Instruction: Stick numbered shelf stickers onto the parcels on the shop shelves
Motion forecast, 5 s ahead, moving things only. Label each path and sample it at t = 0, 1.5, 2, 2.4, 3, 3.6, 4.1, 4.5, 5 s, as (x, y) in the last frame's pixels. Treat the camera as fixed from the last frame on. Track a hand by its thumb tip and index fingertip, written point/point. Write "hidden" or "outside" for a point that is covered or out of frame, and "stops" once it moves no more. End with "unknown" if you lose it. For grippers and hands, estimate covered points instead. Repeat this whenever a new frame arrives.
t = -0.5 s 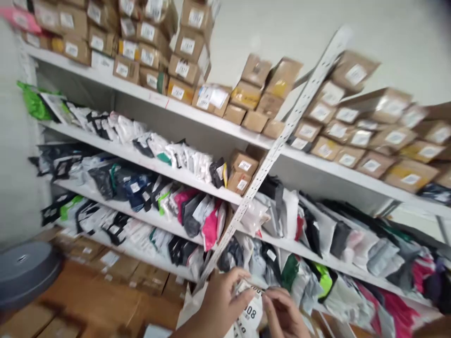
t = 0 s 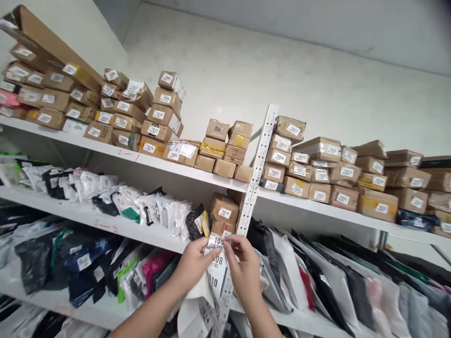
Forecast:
long strip of numbered stickers: (211, 282) (187, 193) (194, 192) (193, 189) (197, 182) (192, 184) (197, 202) (207, 206) (202, 205)
white sticker 1007: (218, 241) hidden (203, 162) stops
white sticker 1008: (218, 260) (197, 163) (217, 148) stops
white sticker 1010: (214, 281) (196, 172) (202, 166) (200, 161) (202, 151) (221, 131) (216, 131) stops
white sticker 1011: hidden (195, 181) (201, 176) (199, 172) (203, 160) (198, 159) (210, 173) (219, 174) (225, 168)
white sticker 1012: hidden (192, 188) (196, 184) (196, 180) (200, 169) (195, 168) (206, 182) (215, 181) (212, 177)
white sticker 1013: hidden (184, 192) (189, 190) (189, 186) (194, 176) (189, 174) (200, 181) (209, 187) (206, 184)
white sticker 1014: hidden (185, 204) (192, 203) (193, 197) (198, 189) (192, 187) (204, 200) (211, 201) (208, 197)
white sticker 1015: hidden hidden (188, 209) (191, 203) (190, 200) (190, 196) (200, 208) (208, 210) (205, 204)
left hand: (223, 249)/(221, 249) (198, 162)/(200, 167) (198, 165)/(199, 174) (196, 160)/(201, 167) (201, 156)/(204, 164) (195, 159)/(195, 169) (209, 170)/(211, 181) (215, 180)/(215, 189) (211, 175)/(213, 186)
right hand: (226, 243)/(224, 244) (201, 162)/(201, 163) (219, 148)/(222, 143) (198, 161)/(201, 163) (205, 148)/(206, 149) (223, 133)/(225, 127) (211, 173)/(214, 175) (225, 170)/(224, 172) (227, 170)/(228, 171)

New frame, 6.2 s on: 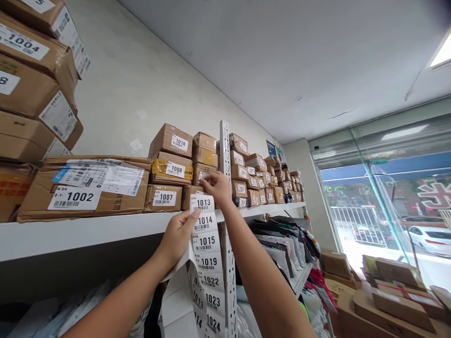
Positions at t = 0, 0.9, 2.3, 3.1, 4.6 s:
long strip of numbered stickers: (203, 263) (211, 260) (212, 250) (209, 246) (234, 287)
white sticker 1013: (203, 203) (207, 196) (210, 158) stops
white sticker 1014: (204, 222) (211, 212) (209, 187) (210, 143) (212, 145)
white sticker 1015: (206, 241) (214, 228) (213, 202) (201, 196) (230, 231)
left hand: (201, 210)/(203, 223) (212, 195)/(208, 193) (209, 188)/(207, 188) (198, 201)/(195, 213) (229, 237)/(225, 233)
right hand: (204, 178)/(206, 179) (209, 191)/(212, 189) (204, 187)/(206, 183) (214, 144)/(214, 143) (231, 233)/(227, 228)

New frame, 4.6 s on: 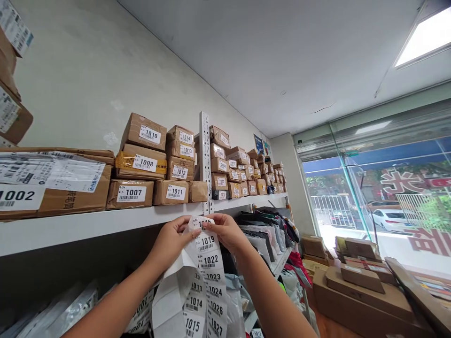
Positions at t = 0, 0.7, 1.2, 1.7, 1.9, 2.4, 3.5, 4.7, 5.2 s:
long strip of numbered stickers: (203, 277) (196, 274) (189, 270) (186, 274) (185, 267) (156, 268) (187, 238) (178, 238) (182, 238)
long brown parcel 1015: (199, 192) (199, 192) (199, 192) (199, 192) (199, 192) (199, 191) (226, 193) (239, 227) (229, 215)
white sticker 1015: (204, 223) (199, 222) (196, 221) (192, 218) (191, 205) (199, 191) (244, 191) hidden (254, 235)
left hand: (201, 230)/(200, 226) (201, 225)/(201, 230) (196, 220)/(187, 234) (193, 212)/(187, 228) (199, 219)/(190, 226) (171, 207)/(170, 179) (198, 175)/(191, 160) (196, 177)/(190, 164) (195, 175)/(192, 165)
right hand: (202, 226)/(202, 221) (199, 222)/(199, 219) (199, 223)/(201, 221) (193, 215)/(196, 217) (196, 199)/(197, 200) (195, 191)/(207, 173) (227, 189)/(238, 179) (249, 255)/(273, 240) (238, 227)/(253, 212)

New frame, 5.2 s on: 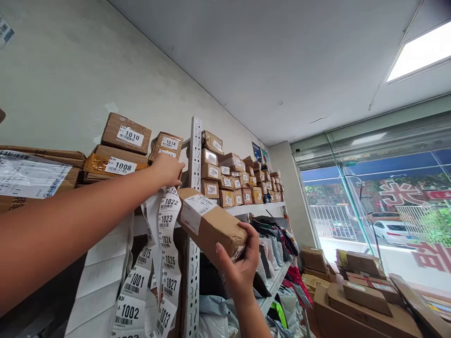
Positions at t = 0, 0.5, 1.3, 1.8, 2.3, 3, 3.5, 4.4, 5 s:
long strip of numbered stickers: (161, 253) (153, 257) (140, 262) (139, 264) (133, 269) (121, 277) (90, 283) outside outside
long brown parcel 1015: (211, 228) (212, 208) (220, 215) (219, 210) (212, 202) (183, 199) (173, 202) stops
small brown parcel 1012: hidden hidden hidden hidden hidden (172, 177) (163, 175) outside outside
small yellow-taped parcel 1013: (165, 154) (165, 155) (165, 157) (161, 156) hidden hidden hidden outside outside
white sticker 1015: (239, 253) (240, 208) (244, 223) (240, 212) (223, 200) (187, 199) (184, 199) (178, 201) (178, 201)
right hand: (222, 242)/(240, 225) (222, 204)/(233, 192) (223, 215)/(236, 200) (218, 207)/(231, 191) (207, 198)/(215, 186) (175, 199)/(192, 183) (160, 169)/(182, 160) outside/(8, 98) outside/(28, 105)

